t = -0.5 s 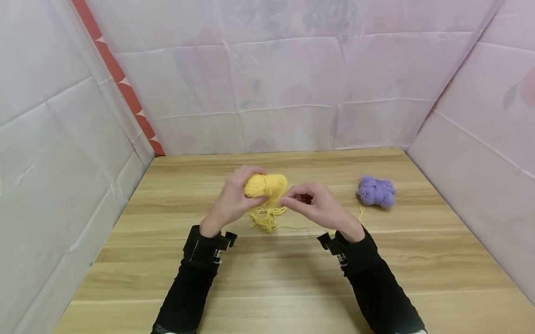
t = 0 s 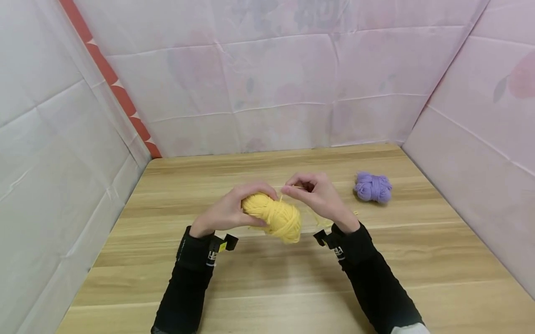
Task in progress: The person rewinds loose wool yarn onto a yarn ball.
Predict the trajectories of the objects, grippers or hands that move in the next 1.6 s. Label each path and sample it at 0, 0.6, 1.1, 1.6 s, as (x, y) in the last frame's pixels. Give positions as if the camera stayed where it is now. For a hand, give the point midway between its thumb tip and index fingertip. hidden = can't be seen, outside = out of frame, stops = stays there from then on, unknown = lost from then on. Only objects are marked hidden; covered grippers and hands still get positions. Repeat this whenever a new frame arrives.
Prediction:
yellow yarn ball: (273, 217) (254, 175) (246, 175) (272, 209)
left hand: (281, 214) (253, 169) (252, 171) (280, 205)
right hand: (292, 193) (280, 202) (285, 209) (310, 189)

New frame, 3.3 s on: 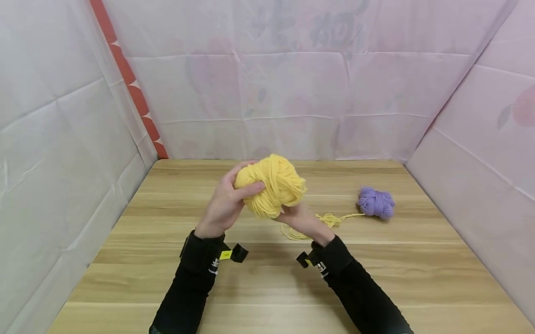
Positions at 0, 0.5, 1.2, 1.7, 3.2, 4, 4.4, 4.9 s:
yellow yarn ball: (271, 186) (246, 173) (289, 220) (267, 180) (292, 220) (253, 176) (284, 205) (291, 213)
left hand: (268, 175) (250, 166) (297, 219) (261, 173) (292, 212) (256, 173) (292, 205) (292, 204)
right hand: (277, 200) (288, 211) (312, 200) (300, 201) (304, 204) (308, 225) (316, 204) (303, 207)

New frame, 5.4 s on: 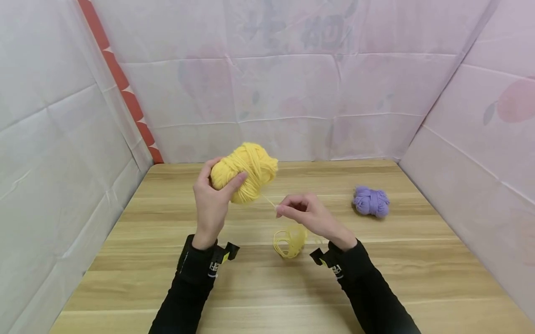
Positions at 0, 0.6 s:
yellow yarn ball: (245, 172) (273, 202)
left hand: (245, 167) (281, 203)
right hand: (287, 214) (320, 200)

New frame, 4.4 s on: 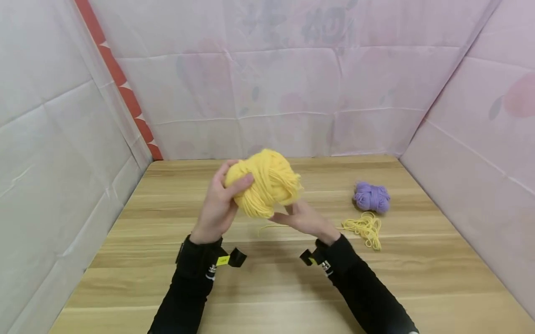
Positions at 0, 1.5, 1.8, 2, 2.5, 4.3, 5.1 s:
yellow yarn ball: hidden (291, 228) (282, 204) (271, 186) (255, 174) (278, 186) (263, 191)

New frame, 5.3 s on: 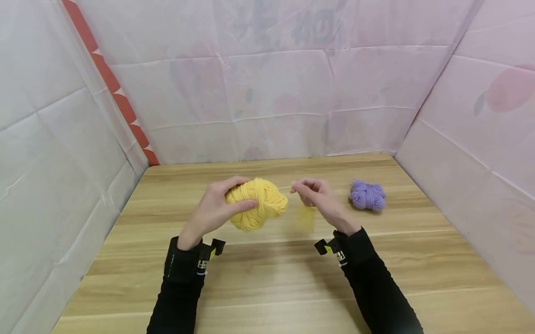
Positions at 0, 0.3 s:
yellow yarn ball: (256, 203) (248, 191)
left hand: (263, 194) (251, 182)
right hand: (300, 191) (308, 183)

